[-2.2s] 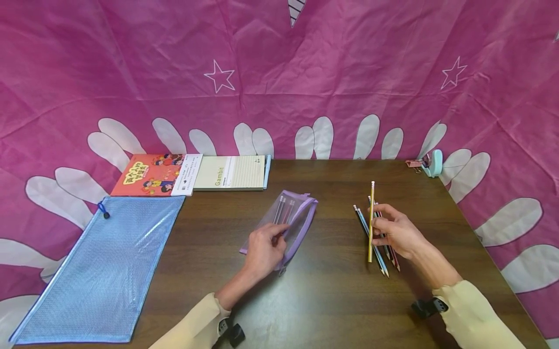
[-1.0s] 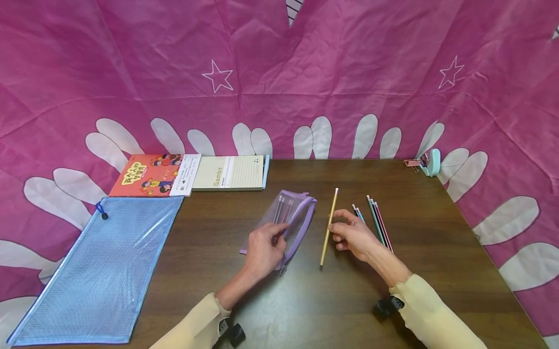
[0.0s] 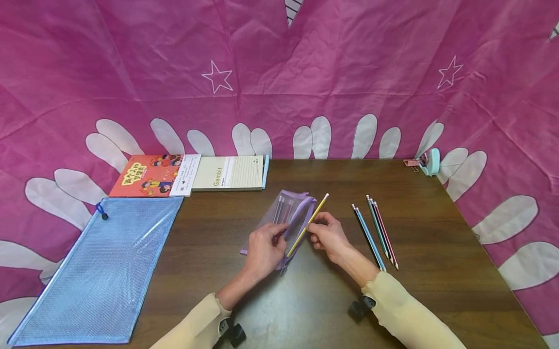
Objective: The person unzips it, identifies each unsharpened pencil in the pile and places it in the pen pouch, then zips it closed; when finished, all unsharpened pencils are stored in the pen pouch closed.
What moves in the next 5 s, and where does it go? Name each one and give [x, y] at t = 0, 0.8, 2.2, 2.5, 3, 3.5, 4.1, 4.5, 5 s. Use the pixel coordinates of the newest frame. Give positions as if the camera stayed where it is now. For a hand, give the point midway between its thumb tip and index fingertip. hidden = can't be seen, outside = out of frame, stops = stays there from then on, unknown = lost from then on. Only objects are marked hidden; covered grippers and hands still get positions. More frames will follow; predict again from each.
yellow pencil: [308, 225] [302, 223] [295, 225] [293, 226] hidden hidden hidden hidden hidden
right hand: [307, 225] [296, 231] [299, 226] [298, 228] [295, 229] [294, 232] [297, 247] [298, 253] [305, 250]

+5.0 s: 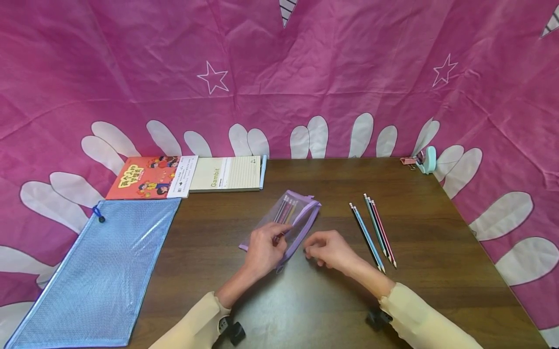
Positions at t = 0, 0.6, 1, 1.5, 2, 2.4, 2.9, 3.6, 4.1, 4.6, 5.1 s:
right hand: [304, 250] [306, 249] [314, 236] [317, 236] [309, 244] [311, 239] [329, 214] [325, 215] stops

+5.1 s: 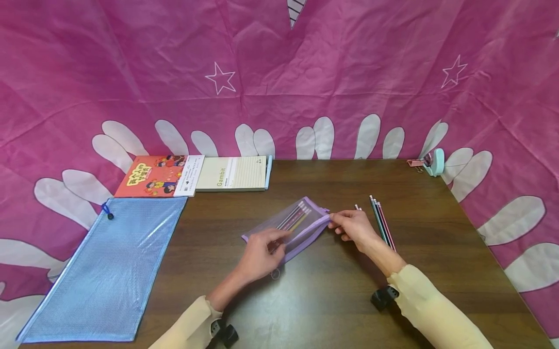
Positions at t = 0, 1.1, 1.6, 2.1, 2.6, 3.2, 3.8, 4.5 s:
left hand: [283, 241] [267, 258] [262, 250] [261, 245] stops
right hand: [328, 218] [330, 218] [335, 218] [305, 239] [267, 259] [262, 251] [261, 252] [265, 254]

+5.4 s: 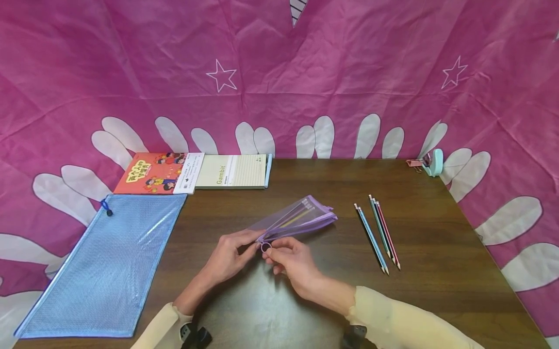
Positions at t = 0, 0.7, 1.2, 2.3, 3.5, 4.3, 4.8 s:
right hand: [265, 250] [268, 245] [268, 241] [273, 239] [288, 233] [290, 229] [296, 225]

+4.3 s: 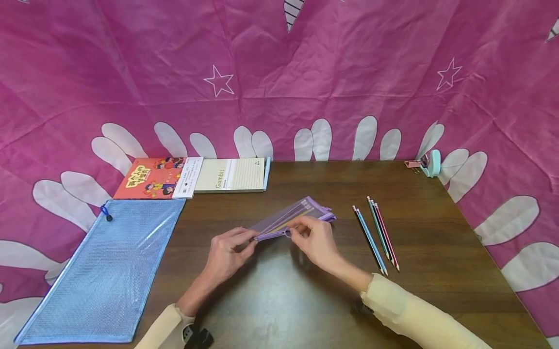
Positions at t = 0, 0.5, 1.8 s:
left hand: [255, 240] [252, 237] [240, 233]
right hand: [288, 231] [294, 227] [336, 219]

